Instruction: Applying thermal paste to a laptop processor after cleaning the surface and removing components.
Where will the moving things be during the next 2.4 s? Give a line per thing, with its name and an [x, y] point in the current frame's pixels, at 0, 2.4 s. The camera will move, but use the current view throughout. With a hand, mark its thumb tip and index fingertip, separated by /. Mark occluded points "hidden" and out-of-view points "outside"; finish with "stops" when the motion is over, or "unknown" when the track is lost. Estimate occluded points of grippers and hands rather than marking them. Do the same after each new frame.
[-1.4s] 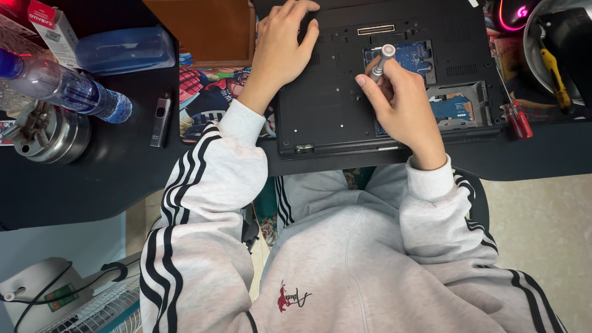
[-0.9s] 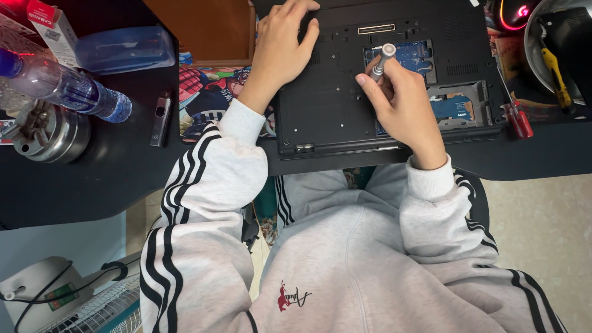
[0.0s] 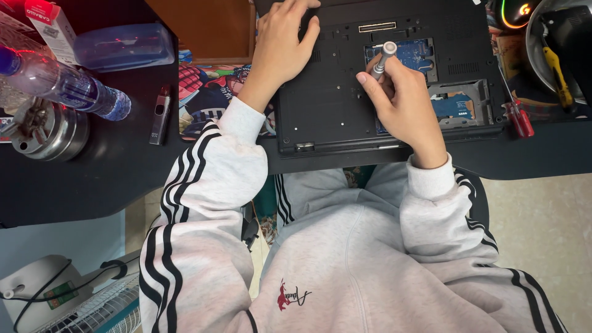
silver electric screwdriver: [383, 59] [377, 116]
right hand: [361, 76]/[373, 86] [356, 126]/[369, 133]

